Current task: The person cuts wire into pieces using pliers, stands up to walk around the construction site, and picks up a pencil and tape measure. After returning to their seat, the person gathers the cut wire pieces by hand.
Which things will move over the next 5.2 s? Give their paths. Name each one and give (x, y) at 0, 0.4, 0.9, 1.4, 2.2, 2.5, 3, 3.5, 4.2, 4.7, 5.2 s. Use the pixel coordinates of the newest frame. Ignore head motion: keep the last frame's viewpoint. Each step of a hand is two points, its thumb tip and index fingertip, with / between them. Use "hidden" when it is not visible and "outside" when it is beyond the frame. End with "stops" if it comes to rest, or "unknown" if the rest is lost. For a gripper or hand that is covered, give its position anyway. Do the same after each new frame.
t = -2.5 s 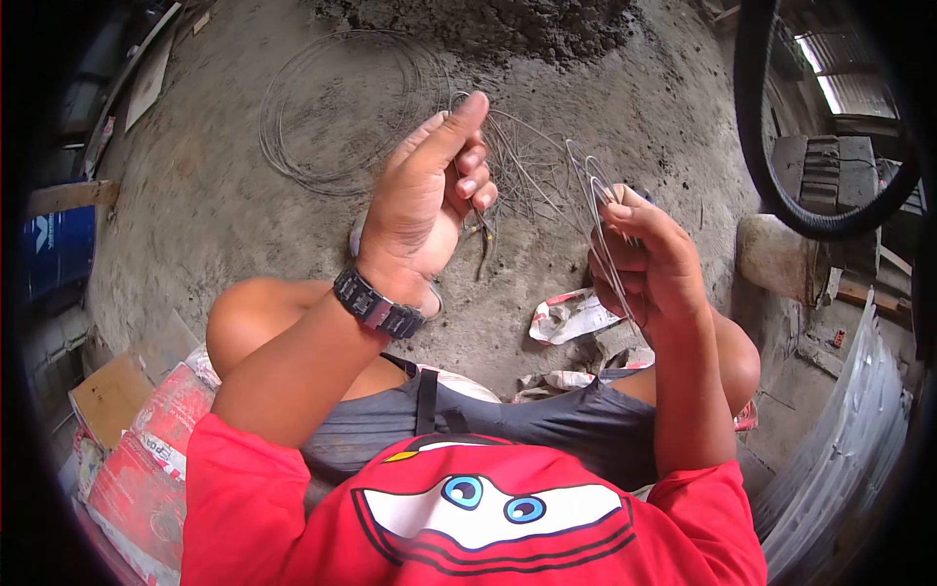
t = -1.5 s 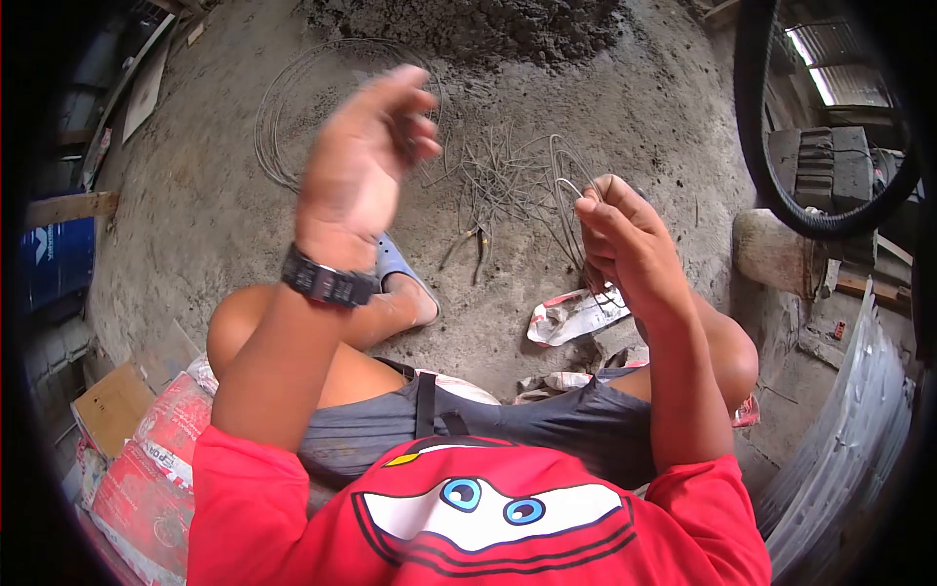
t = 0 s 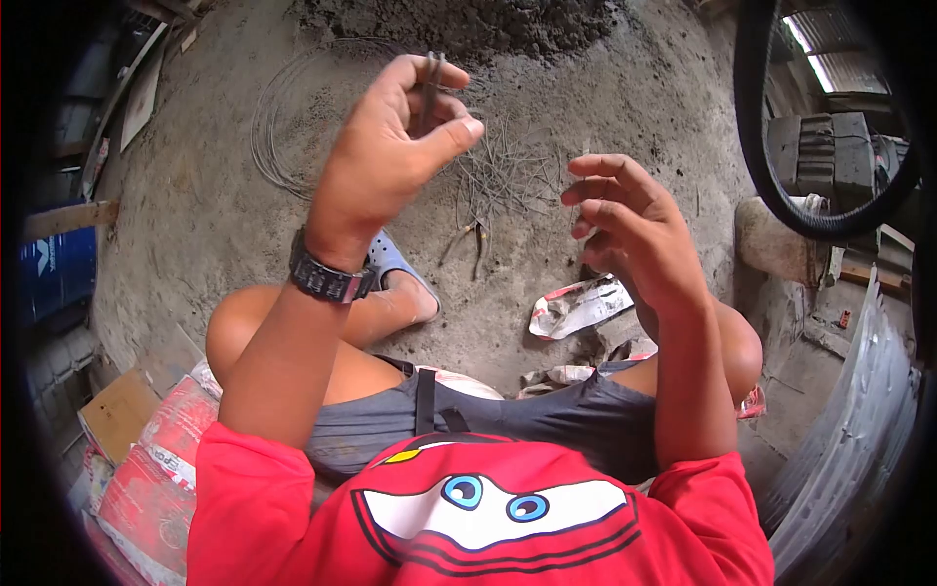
bundle of bent wire pieces: (430, 91) (515, 155) (488, 131) (495, 141) (526, 176) (510, 181) (461, 131) (307, 95) (345, 74) (369, 88) (466, 99)
loose tangle of cut wire pieces: (495, 173) (495, 173) (495, 173) (495, 173) (495, 173) (495, 173) (495, 173) (495, 173) (487, 157) (537, 175) (615, 179)
left hand: (475, 119)/(462, 81) (551, 213)/(551, 138) (534, 170)/(520, 109) (529, 176)/(532, 130) (555, 194)/(542, 193) (532, 171)/(543, 175) (426, 91)/(514, 84) (254, 19)/outside (296, 39)/(336, 31) (336, 35)/(372, 30) (511, 115)/(506, 97)
right hand: (591, 200)/(573, 170) (594, 178)/(577, 152) (581, 177)/(560, 163) (534, 212)/(522, 182) (552, 199)/(547, 172) (552, 206)/(555, 167) (503, 150)/(482, 148) (492, 99)/(503, 102) (477, 193)/(498, 168) (545, 194)/(554, 183) (611, 198)/(616, 174)

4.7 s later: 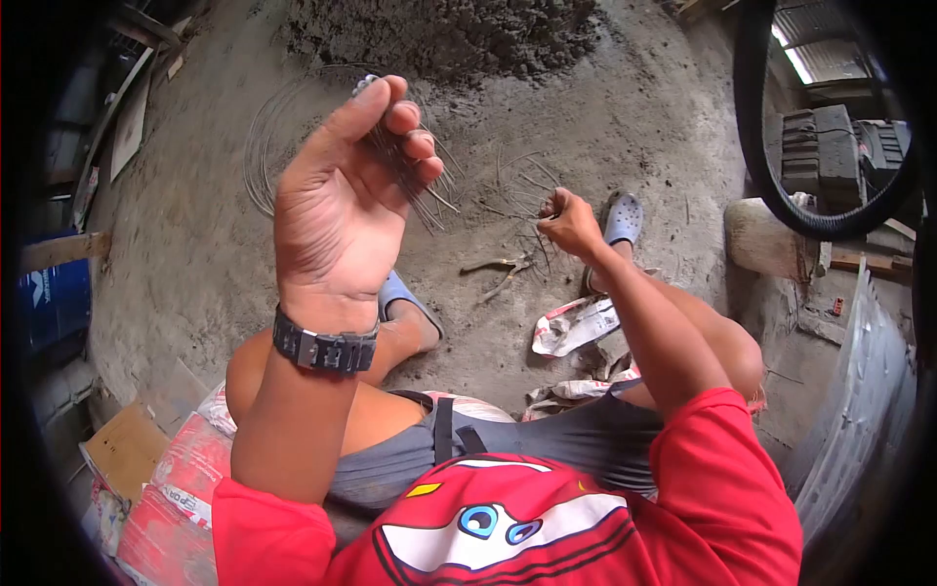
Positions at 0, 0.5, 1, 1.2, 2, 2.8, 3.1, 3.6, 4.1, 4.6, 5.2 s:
bundle of bent wire pieces: (395, 146) (487, 152) (548, 225) (521, 191) (520, 210) (559, 240) (527, 203) (479, 179) (457, 158) (515, 208) (549, 237)
loose tangle of cut wire pieces: (542, 209) (627, 232) (618, 271) (633, 252) (680, 249) (649, 244) (610, 244) (597, 233) (608, 244) (633, 236) (640, 273)
left hand: (360, 90)/(394, 82) (531, 169)/(523, 146) (581, 250)/(568, 226) (553, 194)/(544, 192) (542, 188)/(541, 194) (573, 233)/(575, 230) (488, 150)/(504, 176) (428, 114)/(457, 137) (397, 96)/(422, 112) (510, 151)/(531, 164) (595, 250)/(583, 230)
right hand: (544, 220)/(552, 209) (615, 230)/(618, 207) (607, 265)/(604, 238) (612, 240)/(613, 218) (629, 172)/(612, 176) (588, 203)/(588, 195) (573, 243)/(571, 220) (574, 254)/(583, 245) (600, 244)/(606, 266) (606, 215)/(597, 239) (597, 180)/(566, 181)

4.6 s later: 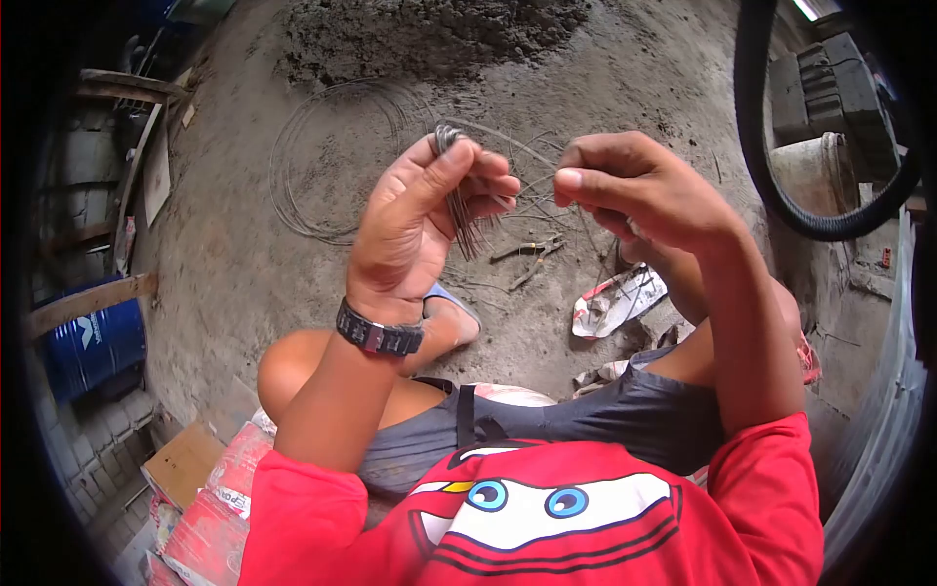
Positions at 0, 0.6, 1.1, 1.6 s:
bundle of bent wire pieces: (455, 188) (511, 209) (500, 209) (493, 206)
loose tangle of cut wire pieces: (564, 188) (561, 222) (613, 108) (561, 177)
left hand: (433, 135)/(466, 142) (558, 215)/(551, 197) (528, 195)/(525, 204) (505, 177)/(511, 188)
right hand: (560, 175)/(566, 203) (544, 141)/(521, 150) (632, 70)/(623, 57) (539, 149)/(531, 123)

